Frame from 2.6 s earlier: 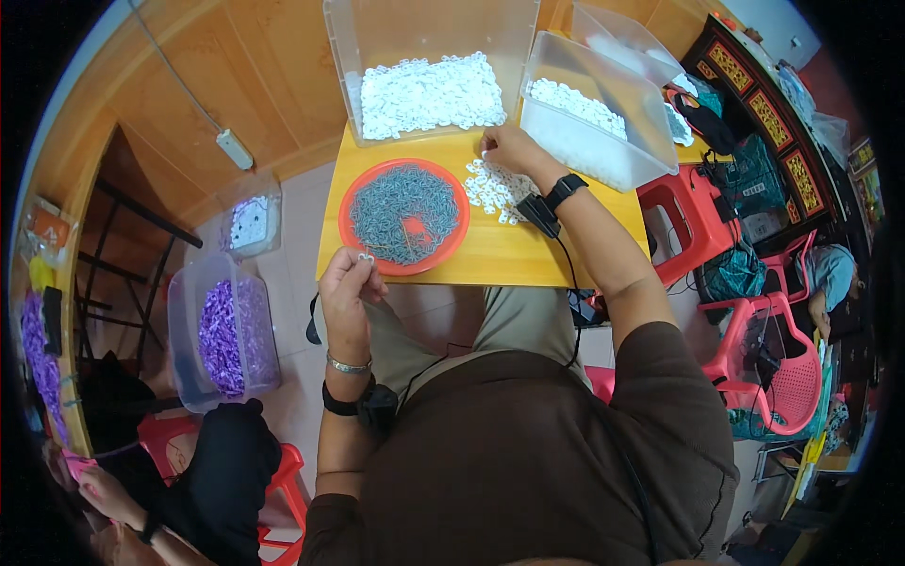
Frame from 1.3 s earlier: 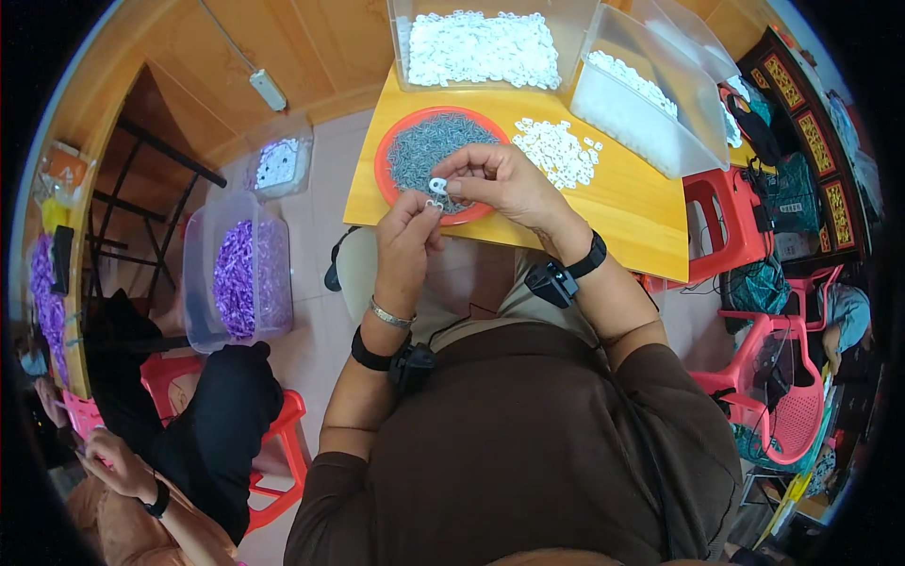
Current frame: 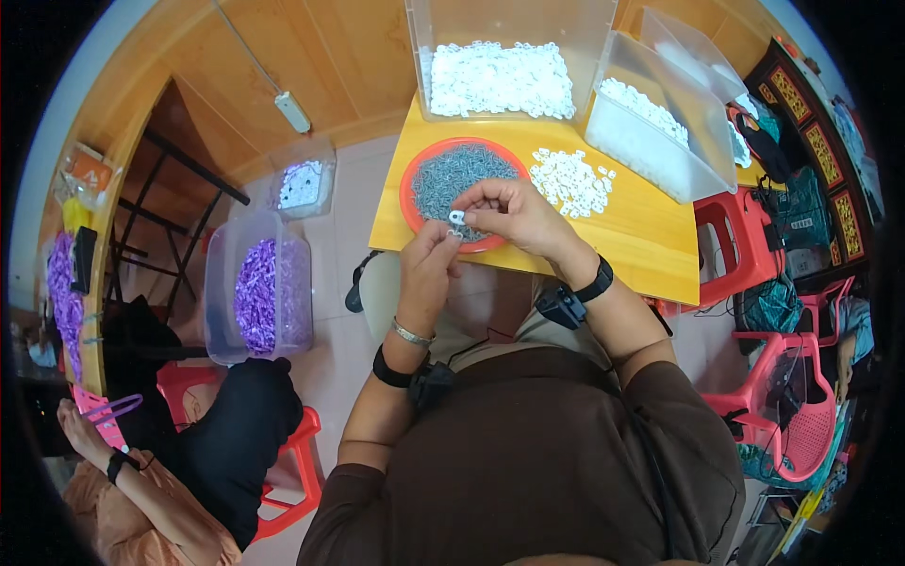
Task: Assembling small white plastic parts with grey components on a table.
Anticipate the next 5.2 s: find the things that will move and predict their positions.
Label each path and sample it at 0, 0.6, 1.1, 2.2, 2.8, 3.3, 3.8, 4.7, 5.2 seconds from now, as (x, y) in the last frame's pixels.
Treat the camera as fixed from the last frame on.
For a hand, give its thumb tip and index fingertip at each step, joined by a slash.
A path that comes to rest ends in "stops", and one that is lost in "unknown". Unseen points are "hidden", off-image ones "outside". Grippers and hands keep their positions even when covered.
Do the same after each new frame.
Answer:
small white plastic cap: (457, 216) (464, 221) (460, 226) (450, 237) (449, 236) (465, 219) (598, 126) hidden hidden
left hand: (453, 237)/(457, 245) (458, 235)/(461, 237) (447, 231)/(458, 234) (431, 233)/(453, 240) (429, 231)/(448, 235) (423, 229)/(442, 237) (397, 222)/(415, 231) (428, 227)/(443, 237) (457, 239)/(463, 246)
right hand: (467, 220)/(457, 211) (468, 226)/(459, 219) (465, 243)/(455, 220) (453, 249)/(442, 225) (451, 255)/(443, 223) (474, 224)/(469, 202) (581, 123)/(579, 113) (532, 155)/(533, 153) (467, 232)/(464, 233)

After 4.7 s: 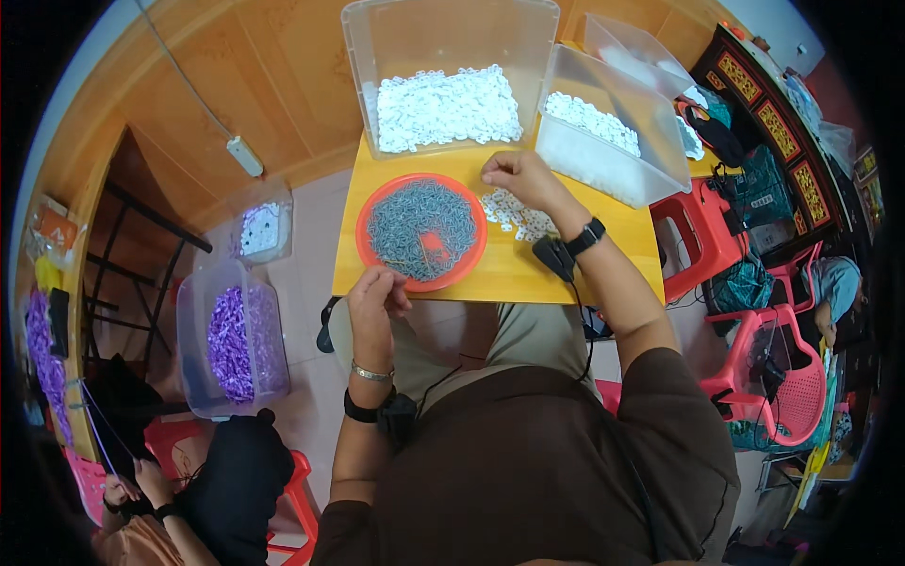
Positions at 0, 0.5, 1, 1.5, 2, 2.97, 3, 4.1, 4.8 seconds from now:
small white plastic part: hidden (417, 275) (419, 280) (393, 273) (378, 272) (366, 269) (361, 268) (396, 273) (408, 278)
small grey metal spring: hidden hidden hidden hidden hidden (456, 221) (456, 223) (436, 254) (411, 272)
left hand: (387, 273)/(403, 280) (417, 281)/(424, 287) (424, 284)/(428, 289) (395, 276)/(401, 288) (377, 274)/(383, 286) (365, 274)/(373, 285) (361, 273)/(369, 285) (397, 277)/(403, 287) (404, 282)/(413, 293)
right hand: (483, 185)/(484, 182) (426, 274)/(423, 275) (426, 278)/(423, 275) (413, 212)/(408, 203) (419, 217)/(420, 212) (457, 223)/(471, 224) (456, 225)/(469, 226) (442, 253)/(445, 255) (416, 267)/(417, 276)

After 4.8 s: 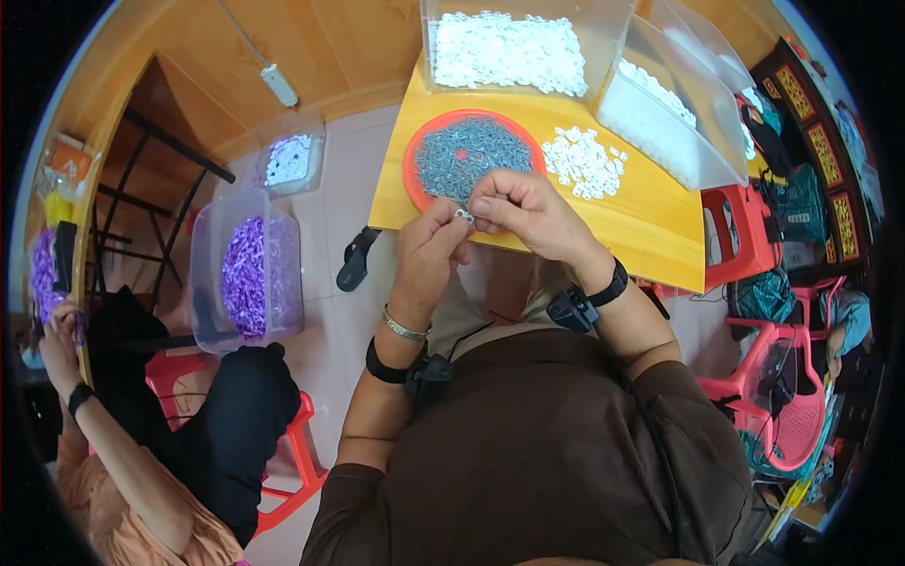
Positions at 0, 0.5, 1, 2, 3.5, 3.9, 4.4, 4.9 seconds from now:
small white plastic cap: hidden hidden hidden hidden (529, 159) (464, 207) (473, 192) (470, 193)
right hand: (477, 203)/(475, 214) (471, 203)/(474, 213) (472, 207)/(478, 214) (472, 208)/(473, 207) (535, 161)/(531, 155) (475, 210)/(461, 202) (486, 195)/(474, 186) (481, 199)/(472, 187)

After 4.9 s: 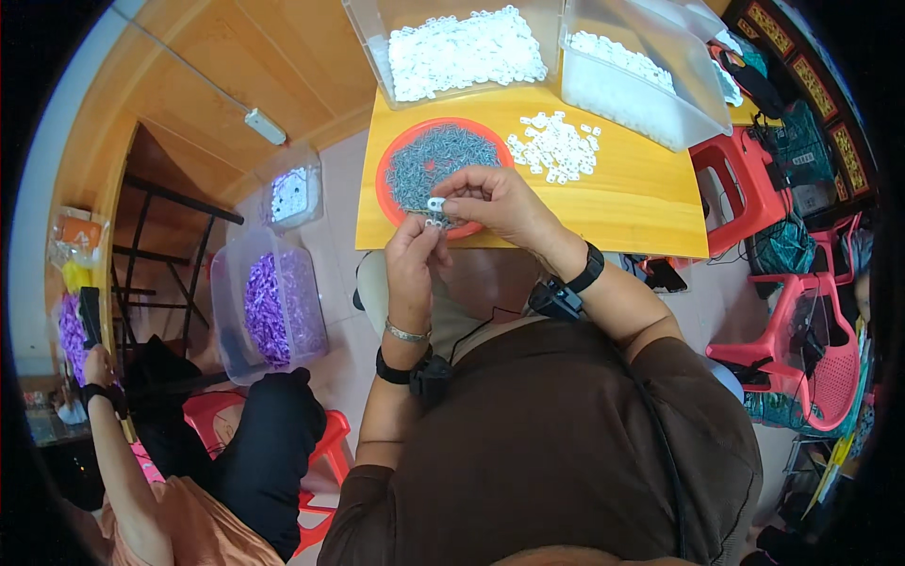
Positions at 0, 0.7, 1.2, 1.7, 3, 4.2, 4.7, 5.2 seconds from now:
small white plastic cap: (436, 204) (433, 216) (433, 224) (429, 226) hidden hidden hidden hidden
left hand: (431, 226)/(440, 234) (428, 225)/(440, 232) (419, 222)/(439, 223) (408, 223)/(431, 220) (375, 223)/(397, 222) (389, 221)/(411, 226) (388, 220)/(411, 224) (428, 219)/(451, 225)
right hand: (446, 207)/(437, 197) (444, 232)/(431, 211) (441, 233)/(433, 211) (432, 238)/(424, 218) (587, 16)/(593, 1) (520, 116)/(523, 111) (515, 138)/(514, 132) (453, 211)/(443, 204)

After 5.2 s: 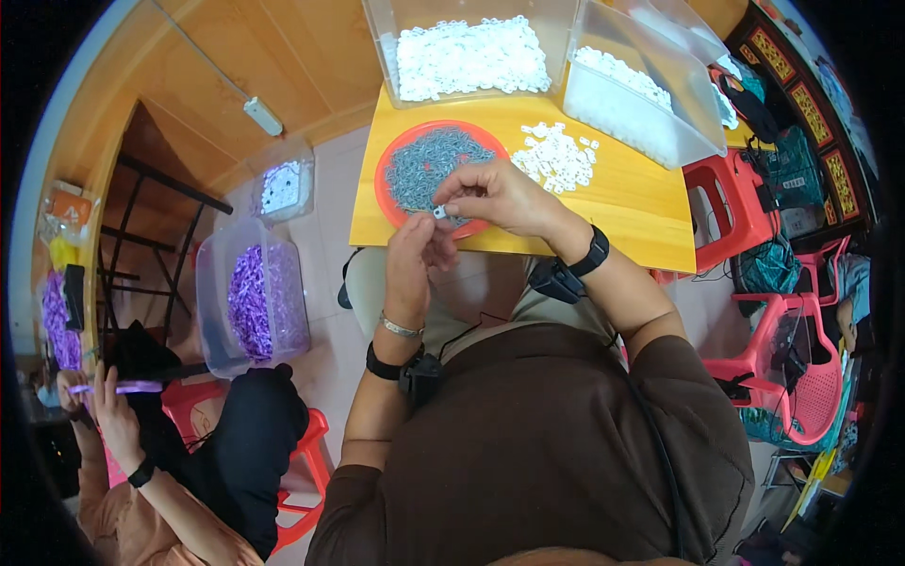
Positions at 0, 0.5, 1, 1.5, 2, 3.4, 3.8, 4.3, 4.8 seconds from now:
small white plastic part: (440, 212) (441, 228) (437, 228) (416, 222) (419, 224) (427, 222) stops
left hand: (425, 219)/(447, 227) (429, 223)/(447, 228) (431, 225)/(449, 218) (411, 224)/(416, 237) (415, 226)/(419, 239) (422, 226)/(431, 236) stops
right hand: (451, 212)/(442, 205) (448, 222)/(440, 219) (447, 232)/(432, 223) (463, 188)/(461, 183) (454, 195)/(454, 189) (431, 207)/(437, 217) stops

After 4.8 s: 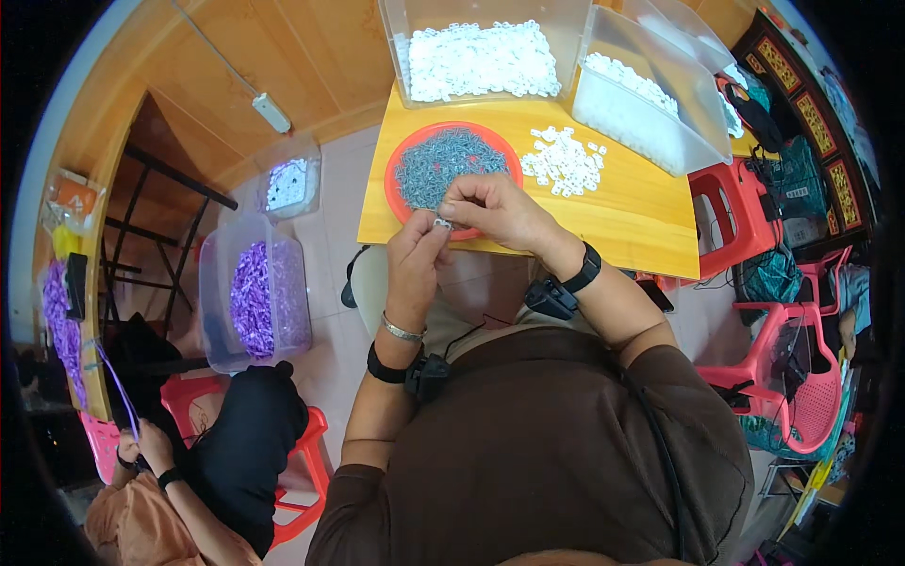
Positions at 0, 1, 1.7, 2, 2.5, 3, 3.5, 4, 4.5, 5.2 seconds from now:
small white plastic part: (443, 224) (445, 226) (438, 225) (436, 225) (420, 222) stops
left hand: (439, 227)/(445, 238) (442, 229)/(445, 240) (441, 227)/(445, 239) (432, 227)/(436, 241) (416, 224)/(420, 236) stops
right hand: (445, 212)/(450, 219) (450, 217)/(456, 220) (443, 221)/(449, 217) (463, 194)/(462, 188) (546, 138)/(545, 131) (543, 138)/(546, 136) (544, 144)/(543, 138) (552, 145)/(544, 136) stops

